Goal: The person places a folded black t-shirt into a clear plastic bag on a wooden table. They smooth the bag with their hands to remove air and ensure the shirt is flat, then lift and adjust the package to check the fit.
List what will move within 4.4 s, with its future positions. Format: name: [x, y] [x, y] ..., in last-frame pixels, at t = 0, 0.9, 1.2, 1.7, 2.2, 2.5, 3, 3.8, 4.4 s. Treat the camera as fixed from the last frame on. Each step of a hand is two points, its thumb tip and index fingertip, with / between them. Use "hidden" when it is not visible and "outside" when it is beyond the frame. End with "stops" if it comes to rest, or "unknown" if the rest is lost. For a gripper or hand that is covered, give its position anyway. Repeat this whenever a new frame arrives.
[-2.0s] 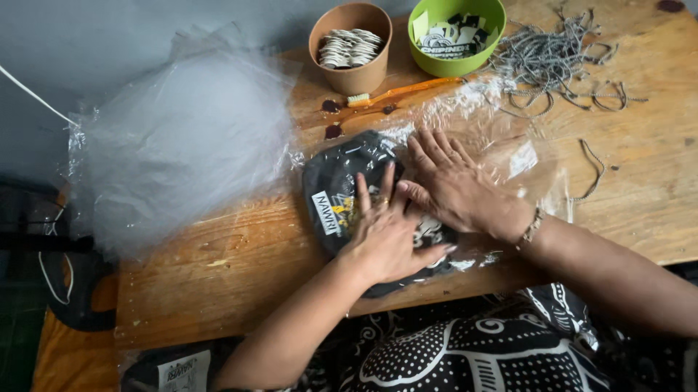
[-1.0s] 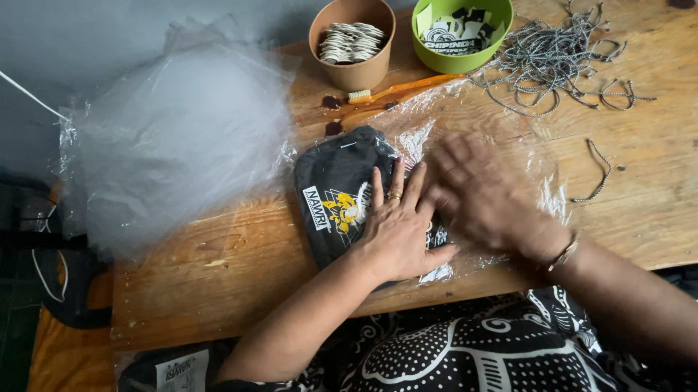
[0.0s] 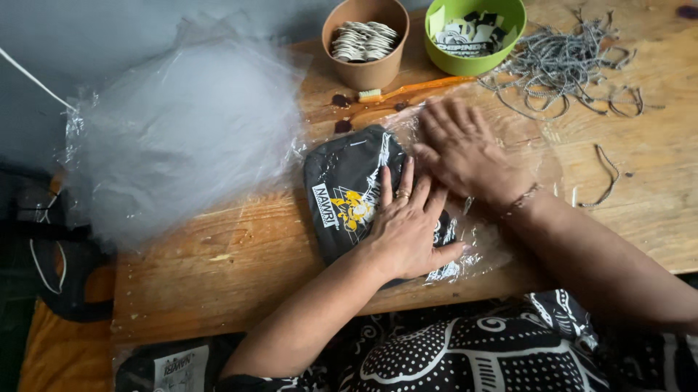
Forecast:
black printed t-shirt in a clear plastic bag: [380, 205] [383, 210] [384, 210] [392, 201] [377, 185] [359, 198] [359, 207] stops
left hand: [466, 244]/[446, 174] [400, 128]/[382, 116] [404, 124]/[391, 119] [350, 92]/[351, 99] [293, 101]/[287, 116] [281, 108]/[282, 121] [294, 115]/[295, 128] [304, 116]/[303, 128] [308, 112]/[298, 130]
right hand: [411, 153]/[420, 112] [416, 154]/[430, 109] [416, 153]/[430, 110] [431, 146]/[437, 80] [518, 73]/[477, 78] [493, 92]/[494, 96] [546, 60]/[483, 99] [526, 76]/[530, 83] [547, 62]/[552, 62]

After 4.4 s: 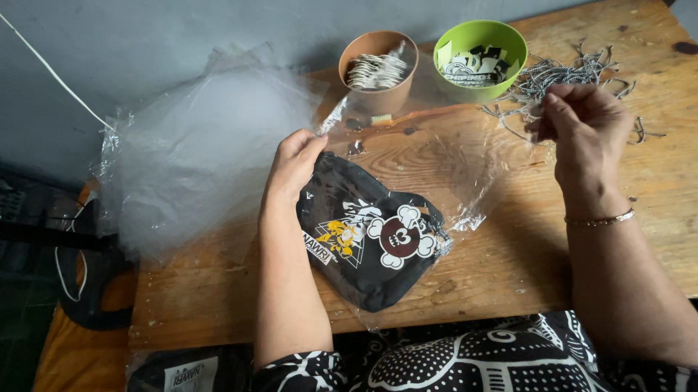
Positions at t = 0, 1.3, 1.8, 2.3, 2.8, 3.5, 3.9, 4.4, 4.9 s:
black printed t-shirt in a clear plastic bag: [373, 223] [404, 181] [414, 139] [413, 125] [426, 148] [413, 187] [413, 185] [412, 177] [417, 183]
left hand: [324, 136]/[314, 153] [306, 115]/[315, 133] [305, 118]/[302, 117] [283, 97]/[290, 98] [306, 144]/[307, 154] [340, 183]/[334, 187] [338, 179]/[336, 181] [326, 181]/[330, 186] [328, 179]/[335, 192]
right hand: [545, 95]/[550, 96] [481, 92]/[484, 98] [524, 42]/[526, 49] [509, 13]/[510, 22] [545, 109]/[534, 108] [509, 175]/[496, 164] [500, 181]/[495, 171] [504, 147]/[504, 161] [497, 141]/[498, 160]

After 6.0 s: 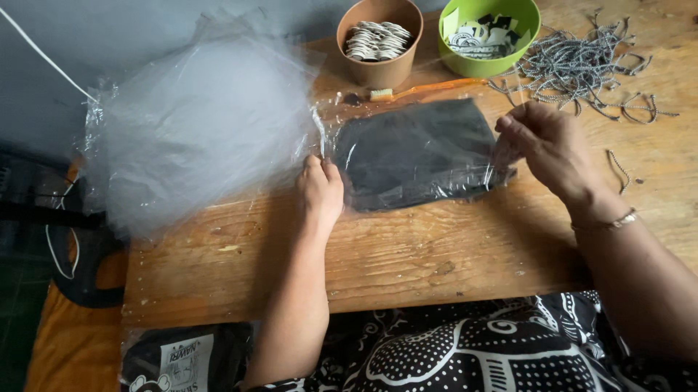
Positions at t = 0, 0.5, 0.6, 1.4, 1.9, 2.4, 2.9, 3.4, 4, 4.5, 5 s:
left hand: [325, 162]/[325, 170] [328, 163]/[324, 167] [327, 162]/[319, 162] [402, 137]/[384, 111] [400, 145]/[384, 117] [398, 146]/[382, 118] [399, 148]/[382, 118] [399, 151]/[382, 119] [397, 149]/[381, 117] [392, 149]/[381, 119] [383, 148]/[382, 116]
right hand: [501, 122]/[498, 134] [490, 128]/[497, 130] [483, 127]/[493, 126] [490, 130]/[501, 128] [398, 146]/[410, 108] [411, 151]/[418, 107] [413, 153]/[419, 109] [420, 160]/[422, 110] [422, 157]/[423, 109] [437, 141]/[426, 110] [442, 147]/[436, 107]

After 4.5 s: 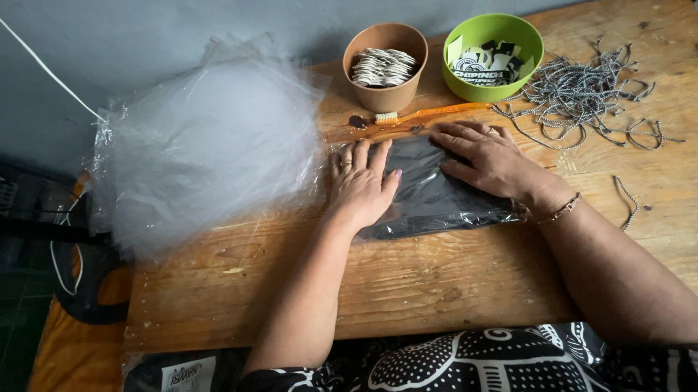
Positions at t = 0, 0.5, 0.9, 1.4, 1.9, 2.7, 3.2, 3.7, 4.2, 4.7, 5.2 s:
black printed t-shirt in a clear plastic bag: [425, 186] [430, 186] [444, 218] [439, 175] [437, 196] stops
left hand: [397, 173]/[386, 142] [388, 171]/[387, 140] [392, 202]/[393, 176] [395, 193]/[396, 177] [423, 185]/[404, 179] [441, 206]/[416, 155] [439, 211]/[408, 158] [441, 212]/[408, 157] [436, 216]/[407, 158] [469, 185]/[438, 144] [420, 191]/[397, 153]
right hand: [442, 167]/[431, 135] [447, 171]/[441, 131] [462, 203]/[453, 166] [481, 165]/[479, 165] [461, 208]/[462, 179] [424, 184]/[439, 138] [432, 176]/[442, 138] [451, 184]/[469, 136] [436, 209]/[458, 151] [447, 215]/[462, 154] [447, 216]/[463, 155]

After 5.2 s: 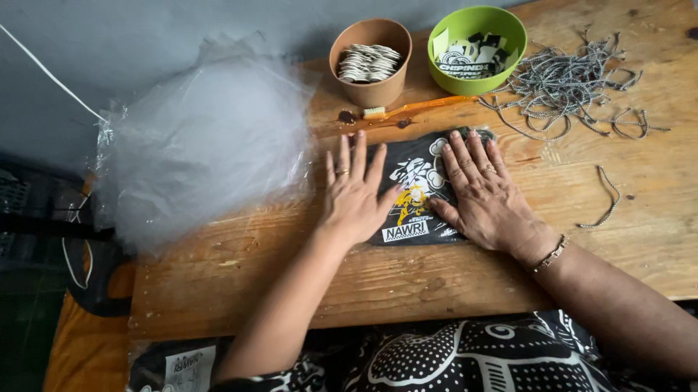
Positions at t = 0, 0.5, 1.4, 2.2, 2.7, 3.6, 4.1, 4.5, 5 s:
left hand: [402, 183]/[382, 146] [425, 183]/[393, 141] [439, 202]/[406, 158] [411, 187]/[383, 147] [394, 170]/[378, 145] [412, 192]/[380, 152] [426, 192]/[397, 154] [423, 200]/[397, 153] [415, 208]/[397, 154]
right hand: [431, 207]/[446, 148] [424, 192]/[431, 133] [425, 208]/[432, 158] [407, 195]/[420, 148] [419, 176]/[428, 136] [413, 197]/[426, 146] [415, 207]/[419, 155] [406, 194]/[419, 140] [406, 204]/[421, 152]

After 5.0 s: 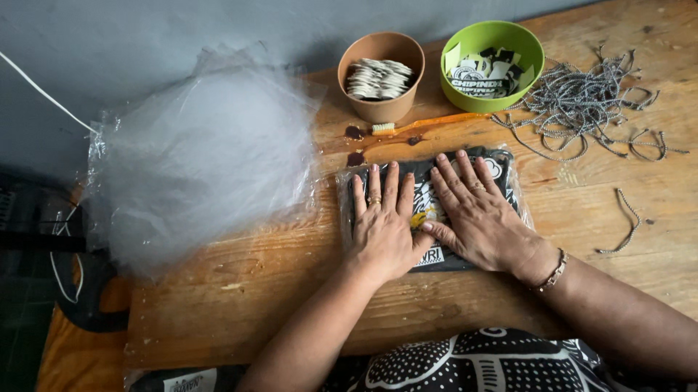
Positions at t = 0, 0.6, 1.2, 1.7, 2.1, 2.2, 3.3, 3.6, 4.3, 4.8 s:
left hand: [429, 233]/[409, 177] [385, 182]/[353, 157] [374, 182]/[365, 170] [350, 186]/[356, 161] [350, 176]/[355, 166] [344, 175]/[351, 165] [339, 173]/[343, 170] [336, 164]/[342, 164] [344, 173]/[338, 174] [449, 220]/[431, 174]
right hand: [419, 228]/[434, 173] [466, 175]/[502, 124] [481, 182]/[501, 151] [512, 146]/[496, 144] [504, 144]/[503, 153] [498, 147]/[498, 153] [499, 143]/[497, 144] [502, 145]/[498, 143] [488, 152]/[489, 145] [432, 215]/[448, 168]

